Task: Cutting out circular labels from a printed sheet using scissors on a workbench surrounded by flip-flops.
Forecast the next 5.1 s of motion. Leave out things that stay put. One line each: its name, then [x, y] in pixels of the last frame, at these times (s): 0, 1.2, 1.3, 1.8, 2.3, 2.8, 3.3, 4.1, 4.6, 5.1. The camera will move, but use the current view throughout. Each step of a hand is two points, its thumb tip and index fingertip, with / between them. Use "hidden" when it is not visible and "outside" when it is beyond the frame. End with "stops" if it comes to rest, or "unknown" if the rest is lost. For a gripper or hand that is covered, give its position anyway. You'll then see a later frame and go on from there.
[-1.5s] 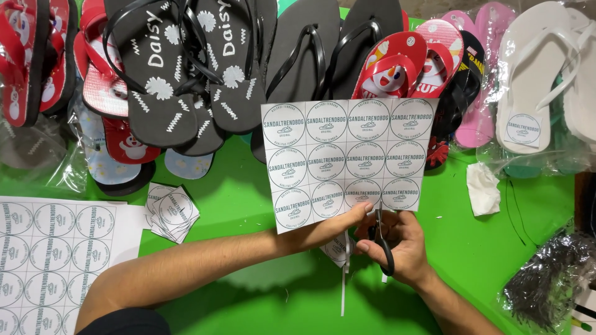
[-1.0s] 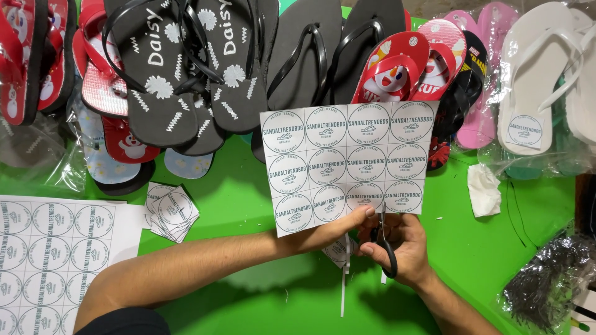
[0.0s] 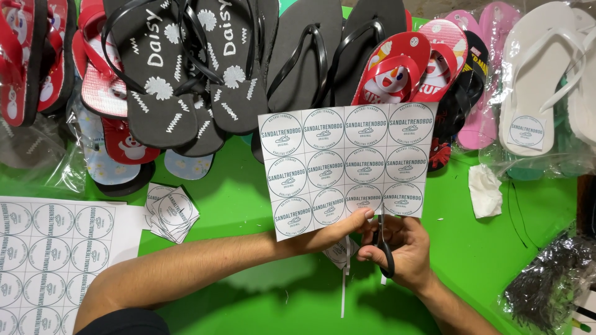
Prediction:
printed sheet of twelve circular labels: [347, 167] [349, 167] [349, 168] [351, 173] [353, 173] [353, 174] [354, 174] [356, 177] stops
left hand: [374, 214]/[359, 248] [368, 212]/[370, 215] [368, 213]/[357, 229] [369, 224]/[375, 217] [369, 222]/[377, 211] [370, 220]/[369, 231] [371, 222]/[382, 213] [371, 223]/[382, 219] [370, 225]/[384, 212] [370, 227]/[387, 214]

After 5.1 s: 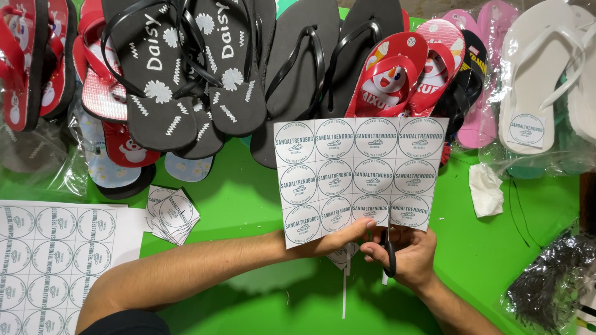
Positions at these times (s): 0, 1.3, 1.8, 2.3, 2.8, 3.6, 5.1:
left hand: [371, 226]/[388, 213] [371, 225]/[386, 216] [373, 227]/[379, 239] [374, 226]/[378, 240] [372, 229]/[385, 222] [374, 227]/[377, 239] [376, 230]/[373, 243]

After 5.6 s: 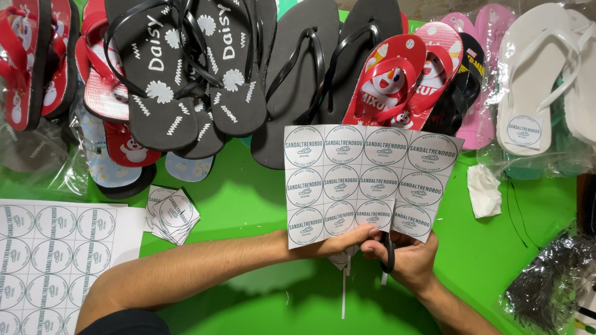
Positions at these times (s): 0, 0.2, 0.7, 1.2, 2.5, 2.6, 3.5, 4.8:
printed sheet of twelve circular labels: [367, 185] [367, 185] [338, 167] [345, 163] [352, 129] [350, 124] [372, 134] [373, 134]
black-handled scissors: [387, 245] [388, 245] [389, 247] [423, 231] [391, 242] [389, 245] stops
left hand: [375, 233]/[387, 221] [376, 229]/[385, 222] [363, 214]/[355, 231] [348, 217]/[364, 194] [359, 195]/[352, 216] [360, 198]/[352, 220] [366, 211]/[354, 187] [366, 211]/[353, 190]
right hand: [363, 246]/[377, 237] [363, 247]/[376, 236] [365, 257]/[390, 216] [403, 231]/[426, 213] [364, 249]/[375, 221] [366, 256]/[370, 227] [363, 251]/[372, 217] [363, 250]/[374, 221]

